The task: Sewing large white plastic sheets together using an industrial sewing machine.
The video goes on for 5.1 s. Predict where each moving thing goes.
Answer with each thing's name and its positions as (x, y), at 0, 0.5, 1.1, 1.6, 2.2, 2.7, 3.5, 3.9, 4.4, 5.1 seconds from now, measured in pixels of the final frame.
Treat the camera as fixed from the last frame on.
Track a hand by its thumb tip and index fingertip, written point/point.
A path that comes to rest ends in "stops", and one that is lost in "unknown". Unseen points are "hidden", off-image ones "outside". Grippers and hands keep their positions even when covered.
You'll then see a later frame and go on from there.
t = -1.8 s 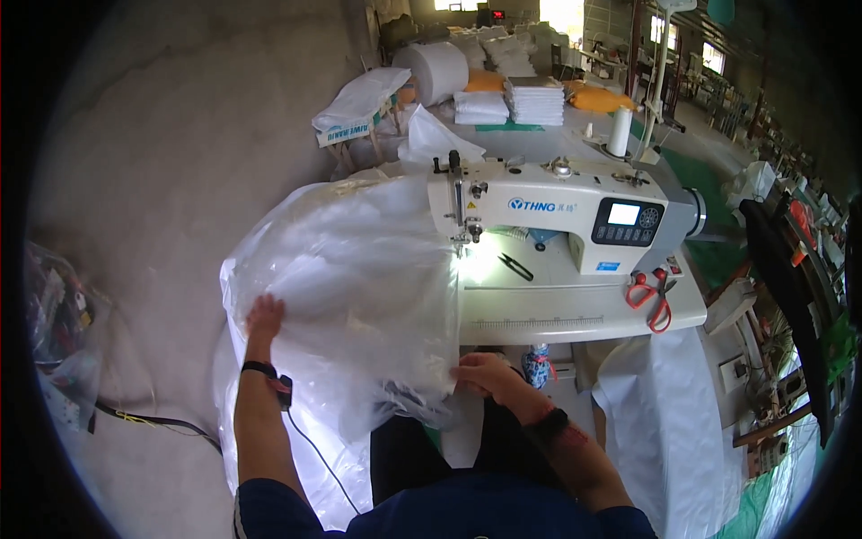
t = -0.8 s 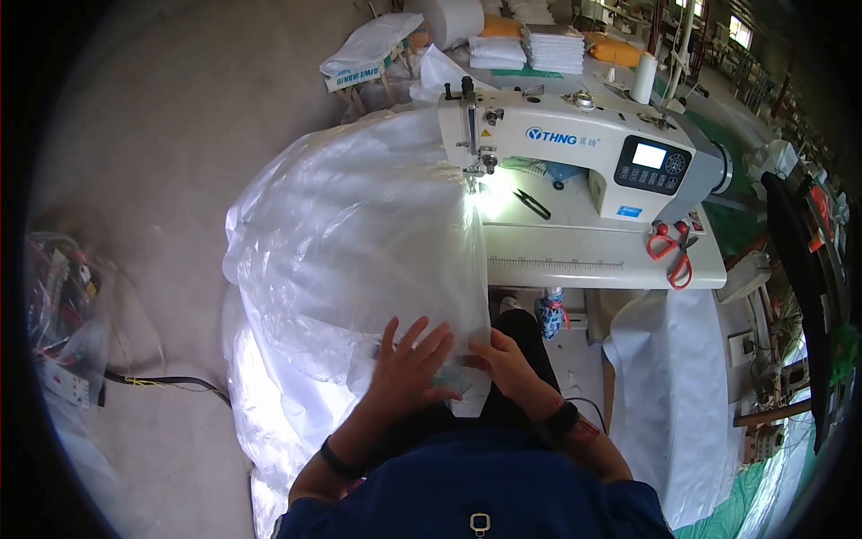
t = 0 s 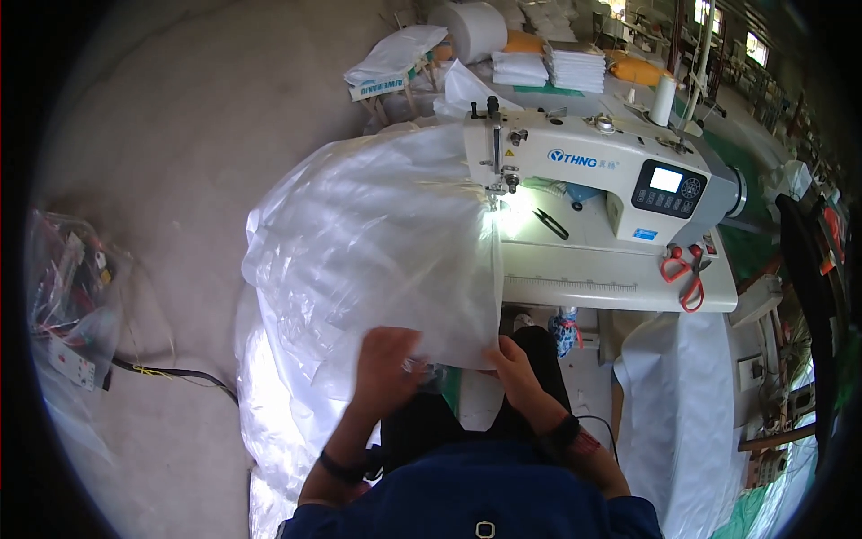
translucent white plastic sheet: (384, 256) (379, 252) (379, 259) (382, 249) (381, 246) (365, 252) (372, 221) (373, 205) (368, 212) (362, 218)
left hand: (413, 357)/(412, 332) (421, 327)/(422, 328) (341, 299)/(314, 288) (309, 252)/(307, 252) (323, 237)/(312, 224) (467, 253)/(483, 242) (388, 244)/(376, 224) (395, 218)/(382, 201) (457, 264)/(453, 237) (417, 278)/(415, 268)
right hand: (488, 349)/(480, 342) (489, 330)/(499, 310) (473, 348)/(466, 357) (474, 380)/(484, 395) (489, 333)/(486, 328) (491, 300)/(503, 282) (487, 277)/(489, 271) (490, 245)/(493, 243) (492, 247)/(498, 245) (486, 255)/(488, 261)

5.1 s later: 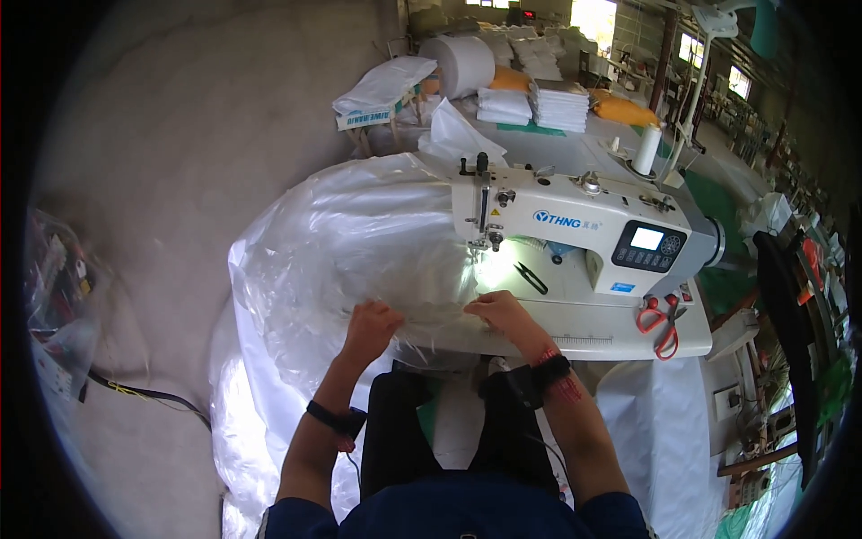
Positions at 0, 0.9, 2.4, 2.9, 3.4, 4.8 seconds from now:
translucent white plastic sheet: (350, 263) (352, 254) (372, 249) (369, 245) (354, 250) (349, 255)
left hand: (402, 325)/(400, 316) (402, 287)/(397, 284) (465, 310)/(465, 302) (465, 289)/(470, 283) (463, 285)/(467, 274) (460, 311)/(472, 297)
right hand: (470, 307)/(472, 312) (485, 284)/(488, 293) (490, 300)/(483, 296) (478, 291)/(494, 286) (482, 291)/(493, 289) (490, 310)/(491, 300)

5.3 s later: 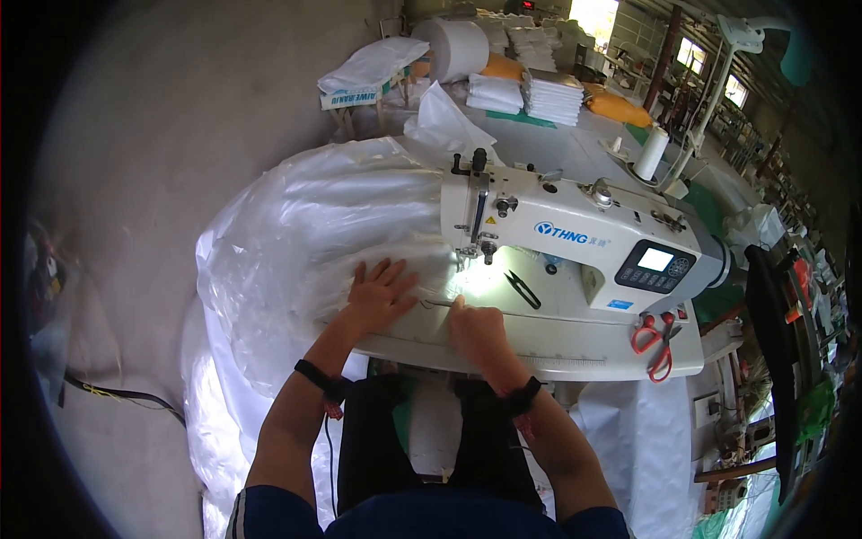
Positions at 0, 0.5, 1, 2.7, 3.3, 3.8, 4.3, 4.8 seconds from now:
translucent white plastic sheet: (323, 243) (315, 230) (315, 228) (355, 342) (329, 353) (320, 321) (308, 333) (307, 351)
left hand: (412, 301)/(414, 277) (424, 260)/(417, 240) (315, 273)/(313, 257) (240, 377)/(224, 380) (299, 393)/(275, 392) (173, 380)/(167, 384) (317, 275)/(306, 253) (316, 276)/(305, 252)
right hand: (461, 318)/(462, 298) (466, 305)/(469, 293) (467, 329)/(464, 317) (459, 465)/(454, 448) (432, 460)/(423, 446) (345, 421)/(346, 414) (392, 369)/(396, 353) (380, 430)/(369, 431)

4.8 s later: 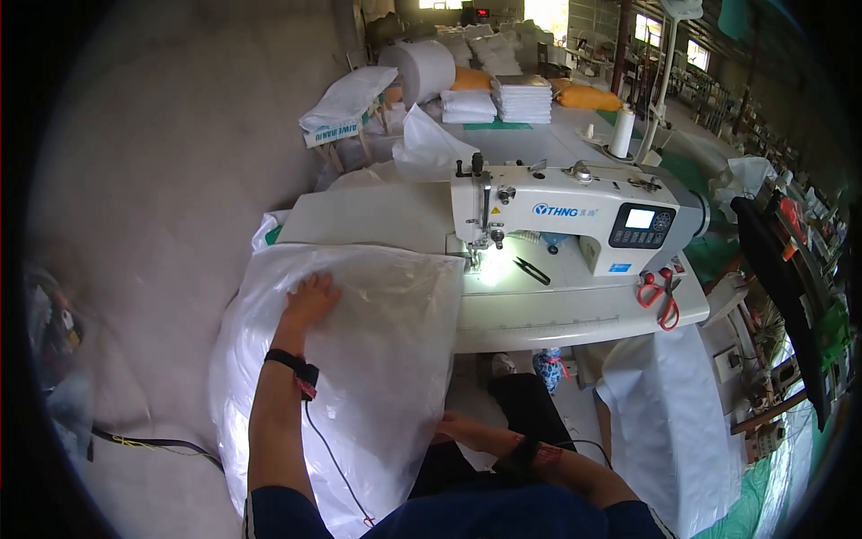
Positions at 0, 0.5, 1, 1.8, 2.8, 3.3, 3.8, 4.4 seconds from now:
translucent white plastic sheet: (343, 364) (345, 348) (360, 299) (386, 228) (240, 356) stops
white woven plastic sheet: (673, 424) (673, 424) (681, 430) (679, 434) (721, 419) (694, 406) (613, 399) (506, 448)
left hand: (344, 291)/(329, 273) (429, 278)/(430, 259) unknown
right hand: (426, 423)/(416, 428) (569, 433)/(565, 420) (690, 525)/(688, 531) (696, 525)/(692, 528) (637, 412)/(639, 382) (662, 449)/(676, 421) (741, 423)/(740, 414) (681, 435)/(697, 387)

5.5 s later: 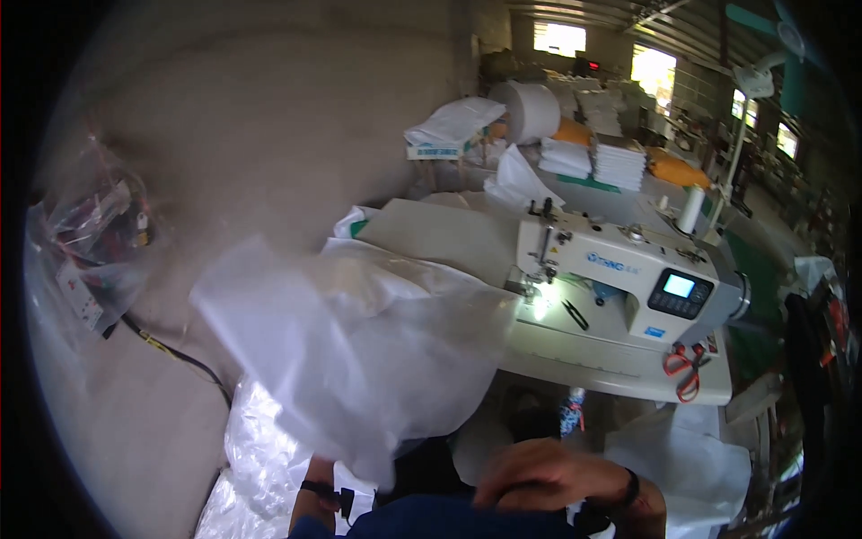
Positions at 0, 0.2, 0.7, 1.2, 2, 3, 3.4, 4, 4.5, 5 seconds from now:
white woven plastic sheet: (370, 377) (387, 364) (418, 336) (428, 349) (424, 351) (390, 345) (397, 350) (395, 348) (397, 361) (402, 354)
left hand: (347, 411)/(354, 407) (363, 405)/(363, 399) (346, 399)/(341, 385) (313, 402)/(303, 393) (401, 265)/(397, 259) (493, 311)/(494, 290) (490, 311)/(492, 293) (506, 300)/(503, 288) (521, 305)/(521, 300) (524, 295)/(521, 296)
right hand: (501, 507)/(483, 497) outside outside (472, 429)/(474, 427) (540, 402)/(541, 390) (473, 356)/(479, 362) (455, 397)/(444, 406) (466, 399)/(477, 396) (517, 370)/(520, 383) (521, 305)/(522, 307)

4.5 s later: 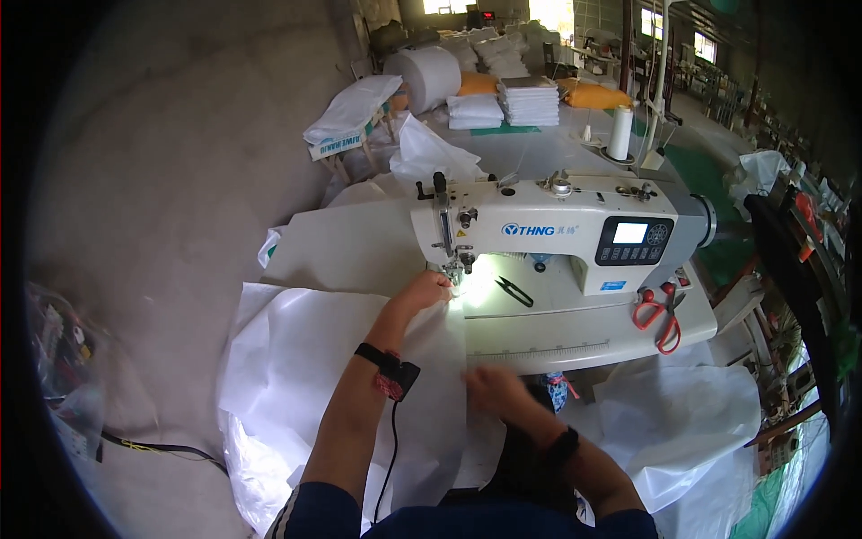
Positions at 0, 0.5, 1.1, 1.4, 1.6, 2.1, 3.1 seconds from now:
right hand: (465, 374)/(475, 384) (451, 298)/(454, 298) (457, 330)/(465, 319) (471, 347)/(482, 336) (469, 298)/(467, 305) (465, 315)/(468, 314) (457, 324)/(461, 310)

